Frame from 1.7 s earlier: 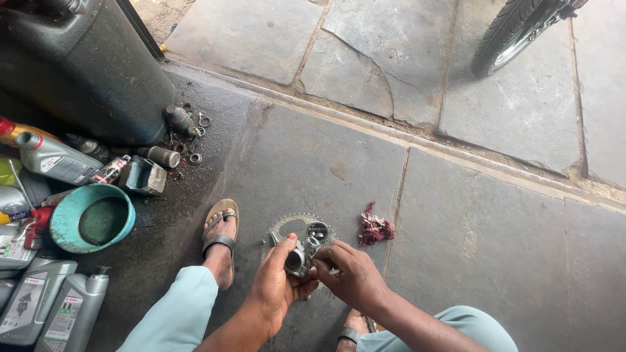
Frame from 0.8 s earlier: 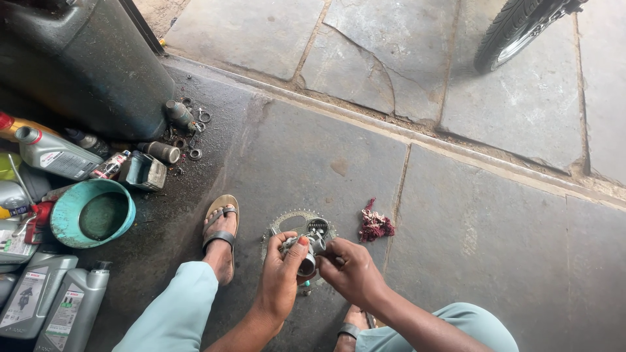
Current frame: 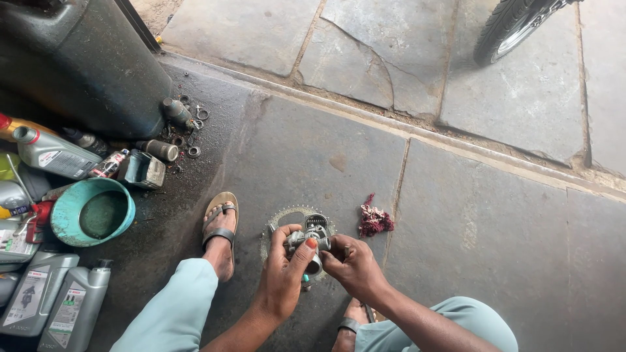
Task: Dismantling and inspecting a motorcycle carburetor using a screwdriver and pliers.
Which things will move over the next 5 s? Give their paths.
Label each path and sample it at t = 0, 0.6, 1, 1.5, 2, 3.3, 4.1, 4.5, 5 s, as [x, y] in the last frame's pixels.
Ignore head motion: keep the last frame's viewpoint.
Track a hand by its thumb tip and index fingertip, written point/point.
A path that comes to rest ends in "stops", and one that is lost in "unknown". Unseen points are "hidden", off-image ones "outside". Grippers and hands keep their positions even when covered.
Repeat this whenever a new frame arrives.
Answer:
green-handled screwdriver: [351, 278] [349, 276] [350, 258] [350, 279] hidden [350, 276] [349, 261] stops
left hand: [308, 240]/[303, 233] [302, 237]/[300, 234] [293, 234]/[298, 237] [302, 235]/[300, 233] [295, 232]/[299, 236] [298, 234]/[301, 235] [296, 234]/[299, 234] stops

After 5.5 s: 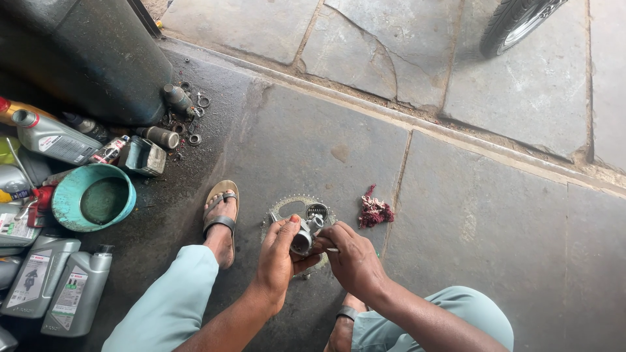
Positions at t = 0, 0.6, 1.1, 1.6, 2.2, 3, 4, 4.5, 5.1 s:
right hand: [329, 249]/[323, 237] [319, 241]/[321, 239] [325, 247]/[321, 233] [318, 241]/[320, 240] [316, 244]/[319, 241] [319, 247]/[322, 239] [317, 244]/[315, 241] [317, 240]/[316, 237] [319, 235]/[318, 233]

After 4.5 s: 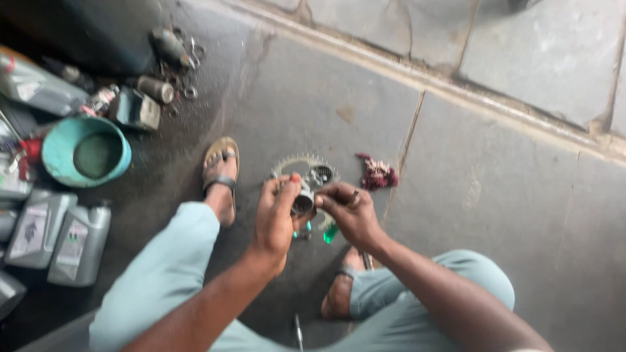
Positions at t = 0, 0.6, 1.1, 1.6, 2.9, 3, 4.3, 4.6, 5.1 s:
grey metal carburetor body: [302, 198] [304, 191] [303, 187] [301, 189] [296, 183] stops
green-handled screwdriver: [343, 217] [340, 215] [334, 221] [334, 225] [358, 206] [363, 205] [350, 194] [358, 215] [368, 219]
small brass screw: hidden hidden [317, 187] [316, 188] [342, 178] [344, 177] hidden hidden hidden
left hand: [289, 184]/[293, 177] [291, 177]/[292, 175] [294, 176]/[290, 171] [289, 177]/[288, 173] [277, 174]/[286, 172] stops
right hand: [317, 199]/[316, 197] [320, 195]/[318, 192] [325, 190]/[319, 190] [326, 190]/[320, 191] [347, 177]/[345, 173] [347, 175]/[346, 170] [335, 195]/[341, 193] [324, 211]/[326, 203] [342, 189]/[347, 188]

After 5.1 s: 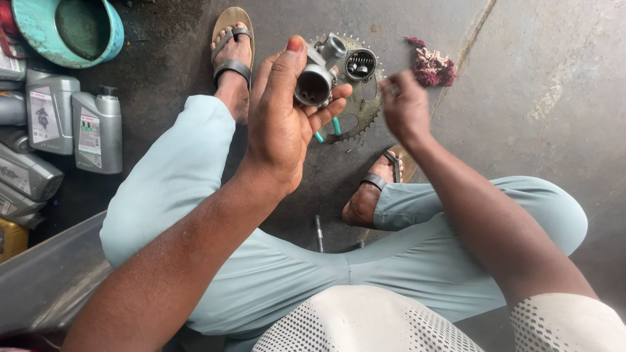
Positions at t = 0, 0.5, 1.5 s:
grey metal carburetor body: [317, 72] [205, 19] [152, 127]
left hand: [288, 53]/[312, 58] outside/[224, 7] [176, 39]/[213, 57]
right hand: [380, 87]/[387, 87] [382, 110]/[385, 98] [340, 115]/[339, 104]

